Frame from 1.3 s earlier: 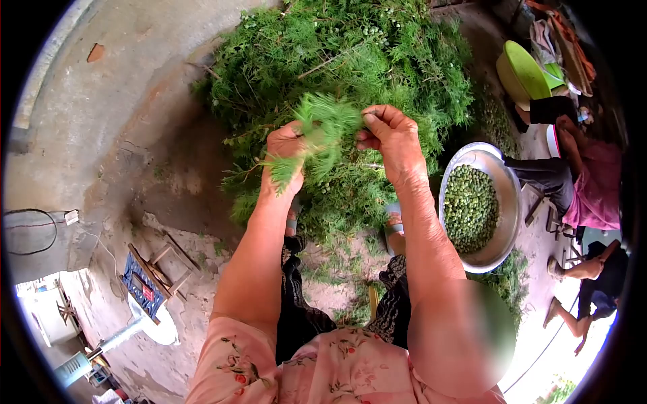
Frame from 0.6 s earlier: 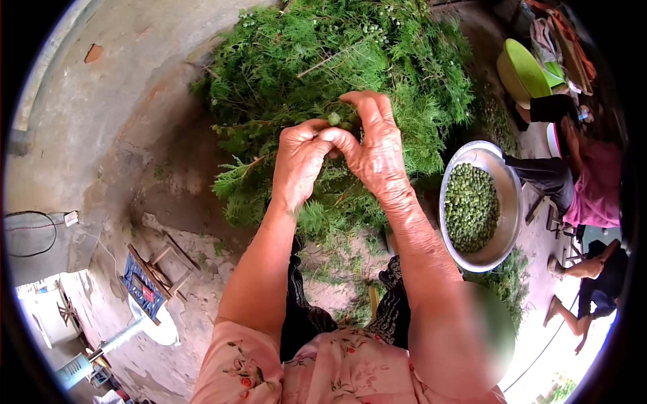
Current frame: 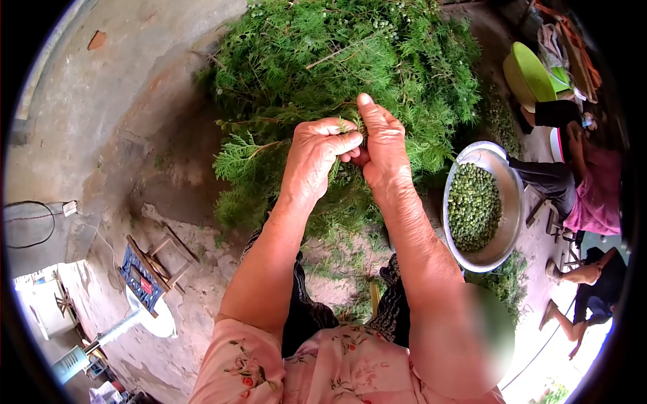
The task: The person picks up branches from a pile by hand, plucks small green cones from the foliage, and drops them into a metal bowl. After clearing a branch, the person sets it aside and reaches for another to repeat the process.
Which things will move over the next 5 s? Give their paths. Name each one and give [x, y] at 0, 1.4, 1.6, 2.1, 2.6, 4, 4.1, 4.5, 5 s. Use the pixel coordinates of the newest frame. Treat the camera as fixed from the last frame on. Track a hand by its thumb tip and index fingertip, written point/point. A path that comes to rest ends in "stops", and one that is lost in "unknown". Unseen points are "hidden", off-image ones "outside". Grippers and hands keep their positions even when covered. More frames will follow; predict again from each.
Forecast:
large leafy cypress branch: [308, 151] [313, 142] [321, 147] [317, 141] [312, 146] [310, 162] [319, 162] [328, 168] [325, 168]
left hand: [359, 133]/[360, 135] [309, 113]/[304, 105] [298, 100]/[281, 93] [286, 104]/[282, 100] [264, 97]/[267, 86] [350, 124]/[347, 128] [347, 122]/[346, 126] [310, 110]/[318, 119] [301, 123]/[302, 129]
right hand: [365, 96]/[359, 117] [344, 144]/[338, 133] [337, 148]/[334, 140] [346, 151]/[342, 143] [341, 143]/[345, 141] [373, 109]/[379, 109] [417, 101]/[417, 104] [508, 182]/[507, 181] [473, 166]/[470, 164]

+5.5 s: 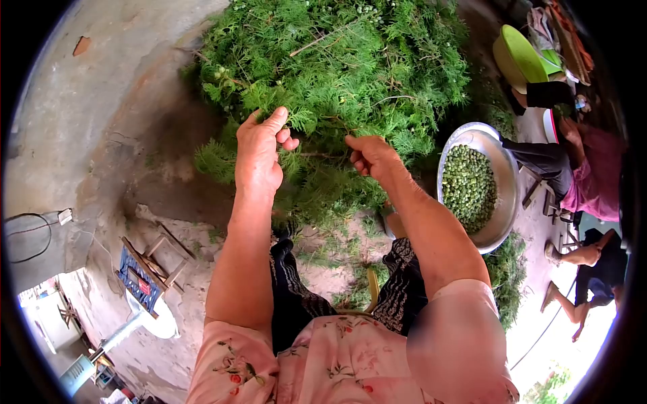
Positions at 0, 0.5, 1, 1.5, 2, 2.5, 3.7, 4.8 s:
large leafy cypress branch: [308, 151] [322, 138] [317, 132] [322, 130] [320, 131] [331, 132] [336, 142] [371, 154]
left hand: [282, 106]/[285, 112] [287, 104]/[258, 79] [343, 120]/[332, 132] [338, 119]/[331, 131] [349, 129]/[353, 129] [352, 138]/[356, 137] [353, 112]/[358, 119] [370, 134]/[372, 117]
right hand: [348, 137]/[348, 145] [342, 131]/[342, 138] [334, 144]/[335, 149] [390, 89]/[356, 104] [360, 93]/[370, 102] [395, 91]/[370, 104] [373, 108]/[369, 103] [385, 115]/[393, 128]

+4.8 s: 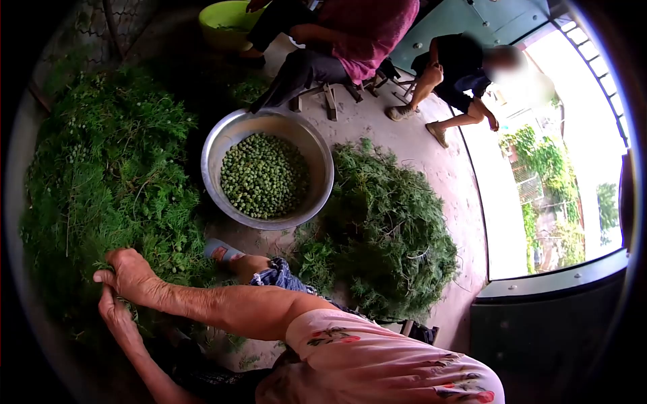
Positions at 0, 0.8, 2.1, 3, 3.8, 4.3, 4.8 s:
large leafy cypress branch: [126, 298] [176, 341] [201, 360] [187, 328] [188, 394] outside outside
left hand: [113, 288]/[109, 269] [195, 332]/[192, 332] [180, 375]/[183, 374] [153, 332]/[162, 333] unknown
right hand: [99, 278]/[115, 270] [176, 323]/[197, 314] [333, 236]/[332, 251] [314, 159]/[307, 161] [184, 342]/[187, 314] [203, 362]/[189, 345] [236, 393]/[208, 385]

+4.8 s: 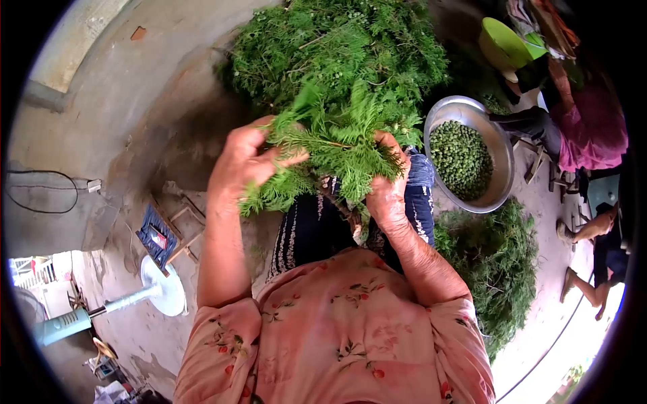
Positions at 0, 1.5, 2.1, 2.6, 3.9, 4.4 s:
large leafy cypress branch: [334, 146] [326, 167] [326, 149] [339, 161] [328, 157] [311, 157]
left hand: [292, 144]/[296, 122] [292, 140]/[281, 142] [284, 96]/[281, 97] [280, 136]/[280, 131] [275, 170]/[271, 149] [246, 141]/[254, 134]
right hand: [365, 173]/[371, 138] [317, 231]/[316, 226] [347, 218]/[331, 193] [396, 188]/[378, 175] [369, 104]/[341, 113] [366, 114]/[341, 134]

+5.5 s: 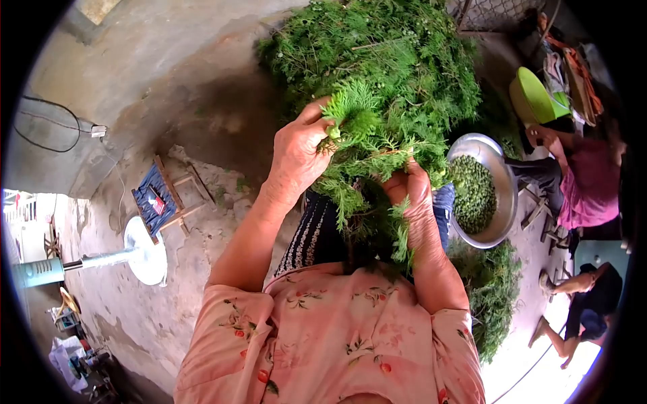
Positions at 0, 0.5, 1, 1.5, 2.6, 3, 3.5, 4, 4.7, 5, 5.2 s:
large leafy cypress branch: [372, 162] [388, 173] [392, 179] [377, 172] [370, 162] [378, 171] [375, 171] [367, 182] [371, 210] [377, 206] [379, 206]
cypress branch with cone clusters: hidden hidden hidden hidden hidden hidden hidden hidden [384, 134] [382, 129] [377, 112]
left hand: [341, 134]/[341, 120] [362, 158]/[363, 146] [370, 143]/[372, 129] [307, 96]/[332, 95] [357, 143]/[347, 138] [357, 149]/[355, 143] [327, 137]/[328, 133] [314, 131]/[316, 128] [367, 146]/[356, 137] [359, 148]/[352, 145] [357, 117]/[353, 118]
right hand: [406, 148]/[387, 151] [399, 186]/[398, 176] [451, 149]/[444, 147] [422, 137]/[418, 126] [375, 131]/[379, 128] [360, 140]/[367, 130] [468, 154]/[473, 141] [365, 169]/[369, 158] [337, 202]/[338, 176] [334, 204]/[337, 185] [336, 215]/[356, 175]

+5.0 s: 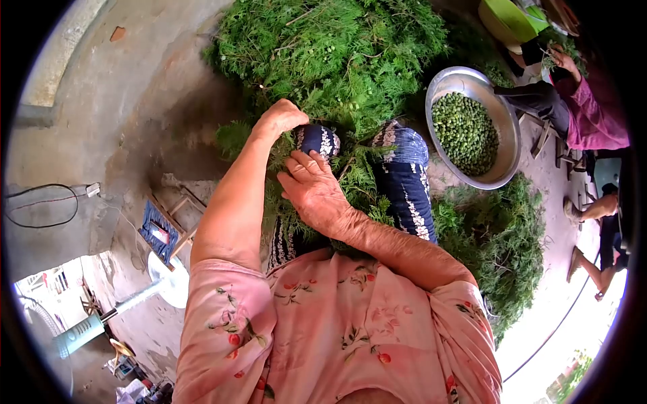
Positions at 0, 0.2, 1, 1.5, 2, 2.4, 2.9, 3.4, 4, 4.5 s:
large leafy cypress branch: [339, 182] [332, 184] [321, 166] [304, 86] [312, 64] [286, 61] [288, 43] [307, 23] stops
cypress branch with cone clusters: [329, 96] [311, 82] [241, 82] [223, 51] [252, 41] [282, 52] [223, 38] [212, 26] [279, 2] [273, 18]
left hand: [310, 125]/[304, 123] [290, 96]/[289, 98] [225, 75]/[233, 78] [220, 50]/[231, 45] [256, 35]/[263, 36] [277, 44]/[288, 42] [222, 38]/[229, 35] [229, 26]/[228, 23] [280, 13]/[287, 20] [264, 16]/[266, 24]
right hand: [288, 195]/[284, 175] [288, 207]/[295, 161] [301, 168]/[307, 166] [303, 121]/[292, 94] [321, 87]/[316, 48] [311, 89]/[282, 69] [309, 71]/[297, 63] [333, 46]/[327, 31] [309, 57]/[308, 56] [310, 68]/[308, 67]

